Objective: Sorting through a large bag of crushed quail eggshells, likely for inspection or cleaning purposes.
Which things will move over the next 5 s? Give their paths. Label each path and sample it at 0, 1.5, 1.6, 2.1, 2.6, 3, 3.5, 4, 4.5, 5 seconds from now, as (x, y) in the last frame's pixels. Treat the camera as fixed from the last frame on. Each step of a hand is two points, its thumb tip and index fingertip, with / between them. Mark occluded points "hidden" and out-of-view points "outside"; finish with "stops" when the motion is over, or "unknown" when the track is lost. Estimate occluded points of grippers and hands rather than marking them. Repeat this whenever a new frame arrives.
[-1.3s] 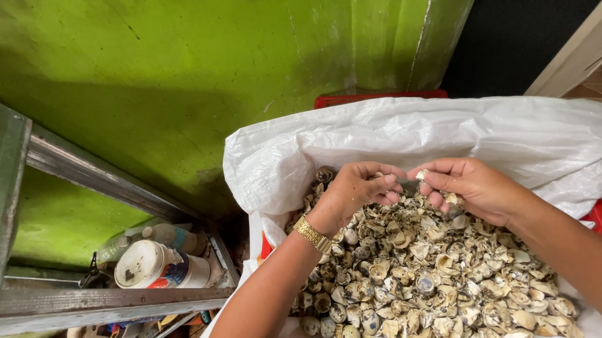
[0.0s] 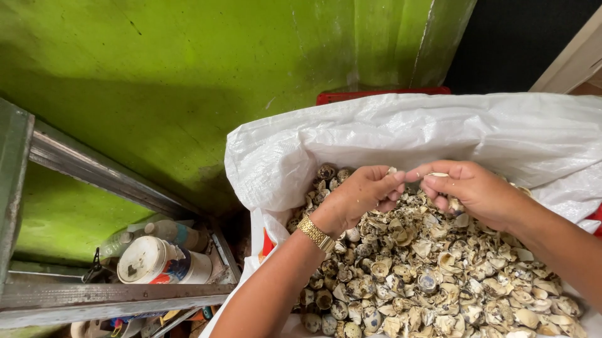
quail eggshell pieces: (435, 176) (434, 168) (431, 167) (421, 175) (412, 178) (405, 178) (394, 186) hidden hidden hidden
left hand: (404, 175)/(400, 194) (391, 175)/(403, 173) (404, 176)/(408, 175) (426, 193)/(415, 195) (406, 177)/(404, 173) (409, 179)/(408, 159) (401, 182)/(413, 166) (407, 170)/(410, 190) (380, 180)/(388, 185) (372, 204)/(374, 196)
right hand: (424, 183)/(405, 179) (428, 181)/(411, 179) (426, 177)/(406, 176) (427, 165)/(405, 179) (414, 191)/(405, 170) (411, 194)/(406, 186) (426, 174)/(443, 199) (420, 179)/(444, 199) (413, 197)/(415, 202) (415, 227)/(403, 221)

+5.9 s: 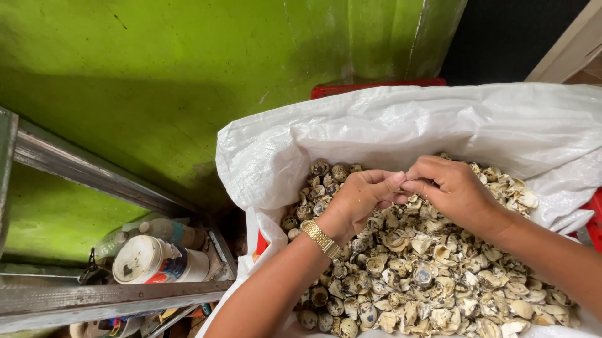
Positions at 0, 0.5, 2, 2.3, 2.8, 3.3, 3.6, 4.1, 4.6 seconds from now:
quail eggshell pieces: (405, 185) (403, 176) (416, 168) (419, 165) (421, 159) (414, 168) (411, 164) (419, 163) (426, 159)
left hand: (404, 180)/(408, 181) (399, 170)/(397, 174) (398, 179)/(408, 158) (417, 173)/(408, 177) (409, 173)/(412, 153) (420, 172)/(424, 153) (410, 164)/(415, 160) (407, 171)/(414, 168) (400, 174)/(418, 154)
right hand: (405, 186)/(406, 190) (407, 175)/(397, 172) (421, 175)/(405, 167) (418, 175)/(412, 181) (429, 153)/(411, 164) (416, 166)/(413, 173) (414, 172)/(407, 168) (419, 172)/(409, 176) (417, 168)/(408, 167)

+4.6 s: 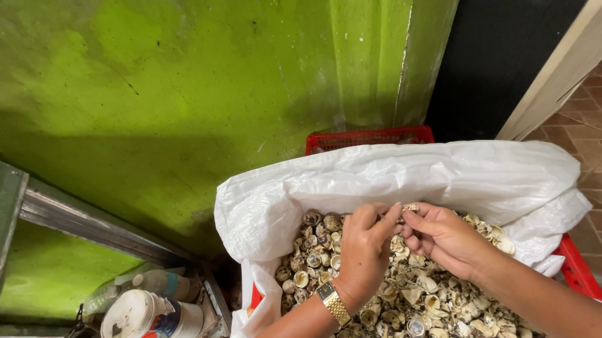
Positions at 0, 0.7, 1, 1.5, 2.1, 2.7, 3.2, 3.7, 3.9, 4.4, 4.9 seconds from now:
quail eggshell pieces: (408, 210) (391, 221) (397, 233) (382, 211) (399, 219) (413, 220) (402, 221) (398, 218) (399, 229) (398, 214) hidden
left hand: (386, 224)/(400, 206) (386, 210)/(379, 234) (393, 215)/(398, 246) (386, 210)/(390, 238) (384, 208)/(374, 231) (376, 218)/(384, 221) (383, 217)/(387, 218) (406, 233)/(400, 228) (397, 228)/(395, 226) (413, 235)/(403, 234) (378, 228)/(382, 230)
right hand: (402, 218)/(394, 216) (399, 228)/(386, 214) (394, 229)/(395, 234) (398, 221)/(399, 234) (405, 215)/(415, 235) (412, 220)/(399, 218) (406, 216)/(388, 216) (414, 195)/(384, 207) (404, 230)/(388, 216) (409, 227)/(391, 204) (400, 233)/(389, 222)

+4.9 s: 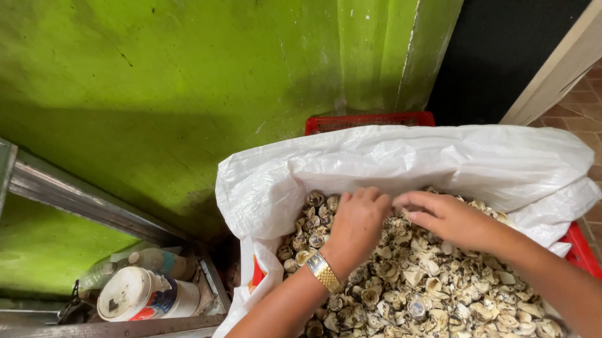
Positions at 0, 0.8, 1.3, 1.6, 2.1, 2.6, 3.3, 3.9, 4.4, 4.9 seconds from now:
left hand: (382, 212)/(387, 215) (367, 245)/(367, 251) (422, 225)/(416, 193) (399, 209)/(413, 188) (407, 210)/(411, 183) (399, 206)/(400, 212) (399, 208)/(402, 209) (402, 199)/(412, 217) (407, 199)/(417, 227) (398, 206)/(390, 219)
right hand: (405, 218)/(393, 207) (420, 246)/(407, 237) (409, 212)/(396, 202) (408, 201)/(396, 205) (406, 201)/(404, 210) (408, 200)/(399, 212) (408, 207)/(401, 212) (405, 206)/(413, 211) (412, 198)/(420, 223) (408, 203)/(406, 221)

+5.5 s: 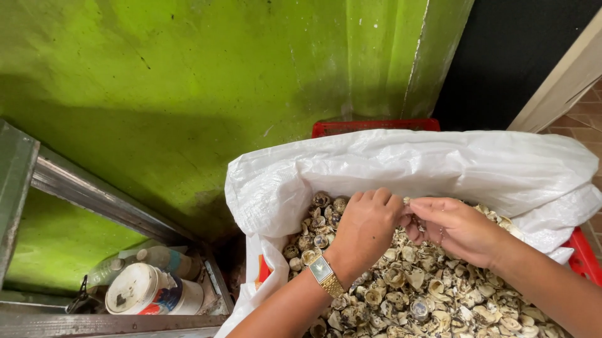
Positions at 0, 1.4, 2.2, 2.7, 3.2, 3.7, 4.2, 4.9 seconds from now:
left hand: (392, 208)/(395, 216) (395, 195)/(388, 218) (387, 201)/(398, 207) (396, 212)/(401, 210) (385, 215)/(392, 224) (388, 215)/(385, 224) (421, 218)/(415, 193) (399, 204)/(403, 204)
right hand: (412, 209)/(395, 220) (413, 210)/(413, 218) (421, 204)/(408, 194) (413, 213)/(399, 203) (409, 226)/(394, 216) (441, 225)/(435, 230) (417, 203)/(409, 199) (407, 213)/(401, 203)

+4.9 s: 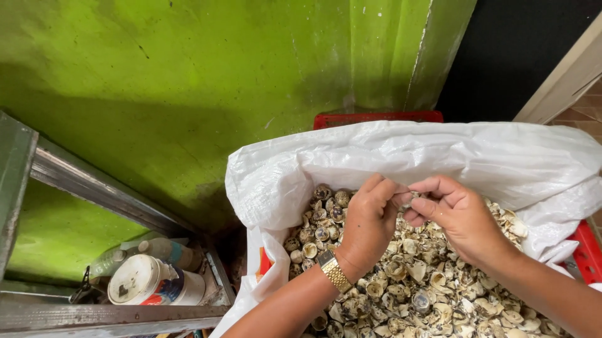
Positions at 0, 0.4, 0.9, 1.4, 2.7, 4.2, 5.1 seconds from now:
quail eggshell pieces: (414, 196) (417, 195) (421, 207) (412, 196) (417, 200) (408, 199) (409, 193)
left hand: (404, 196)/(408, 196) (408, 199)/(413, 189) (437, 223)/(409, 212) (415, 204)/(417, 184) (409, 194)/(415, 195) (404, 193)/(405, 209) (418, 203)/(418, 183)
right hand: (412, 205)/(405, 195) (424, 195)/(413, 199) (420, 193)/(431, 217) (418, 198)/(409, 201) (421, 196)/(406, 201) (419, 200)/(408, 211) (414, 200)/(414, 213)

